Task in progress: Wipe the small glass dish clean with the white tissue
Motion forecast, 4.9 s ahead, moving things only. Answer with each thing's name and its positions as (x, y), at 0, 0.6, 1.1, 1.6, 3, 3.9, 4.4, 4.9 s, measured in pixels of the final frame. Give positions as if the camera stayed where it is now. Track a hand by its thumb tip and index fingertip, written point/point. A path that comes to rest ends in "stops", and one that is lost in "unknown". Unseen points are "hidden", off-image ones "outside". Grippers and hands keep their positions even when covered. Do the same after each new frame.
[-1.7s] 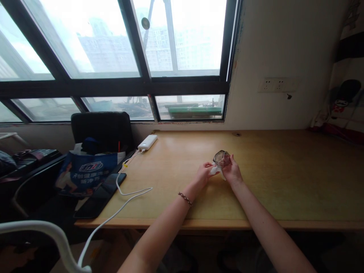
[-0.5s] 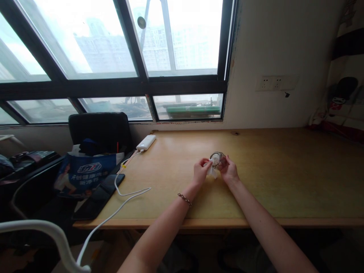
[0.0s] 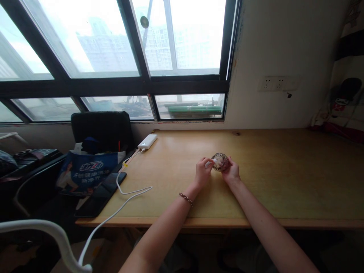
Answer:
white tissue: (217, 162) (219, 163) (220, 164) (210, 159) (218, 167) (209, 164) (207, 161) (213, 161)
left hand: (215, 164)/(216, 164) (216, 164)/(217, 164) (219, 166)/(222, 166) (211, 159)/(211, 159) (223, 169)/(223, 167) (207, 156)/(212, 157) (206, 156)/(208, 159) (215, 165)/(216, 165)

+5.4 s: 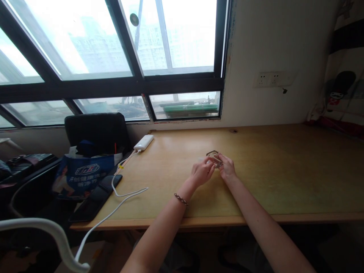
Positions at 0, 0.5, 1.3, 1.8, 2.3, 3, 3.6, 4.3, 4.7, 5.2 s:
small glass dish: (213, 159) (214, 160) (214, 158) (215, 159) (214, 158) (213, 157) (207, 156) (250, 140) (262, 138) (264, 141)
white tissue: (209, 162) (204, 162) (205, 157) (207, 157) (209, 157) (208, 168) (202, 166) (208, 166) stops
left hand: (216, 167)/(217, 166) (223, 170)/(215, 163) (218, 167)/(219, 164) (220, 170)/(219, 161) (216, 164)/(218, 167) (208, 159)/(210, 163) (200, 156)/(203, 159) (207, 159)/(208, 163) stops
right hand: (219, 154)/(218, 154) (219, 155)/(218, 156) (220, 154)/(217, 153) (220, 154)/(217, 154) (220, 153)/(217, 154) (221, 152)/(216, 154) (206, 165)/(206, 160) (249, 145)/(251, 142) (262, 143)/(265, 140) (264, 145)/(266, 142)

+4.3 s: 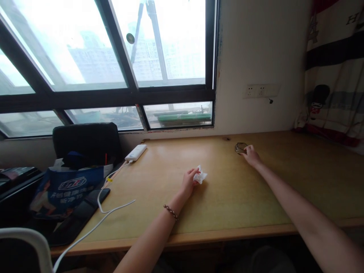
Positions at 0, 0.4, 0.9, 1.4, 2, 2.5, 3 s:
small glass dish: (241, 149) (253, 146) (255, 149) stops
white tissue: (200, 176) (201, 175) (201, 174) (201, 174) (202, 172) (214, 173) (205, 166)
left hand: (199, 169)/(200, 173) (200, 171)/(201, 173) (201, 171)/(200, 172) (199, 170)/(199, 169) (198, 170)/(200, 166) (200, 168)/(201, 168) (205, 172)/(209, 173)
right hand: (241, 153)/(243, 150) (254, 150)/(257, 148) (256, 152)/(258, 150) (250, 151)/(251, 145) (210, 171)/(209, 170) (218, 166)/(218, 166) (209, 175)/(204, 170)

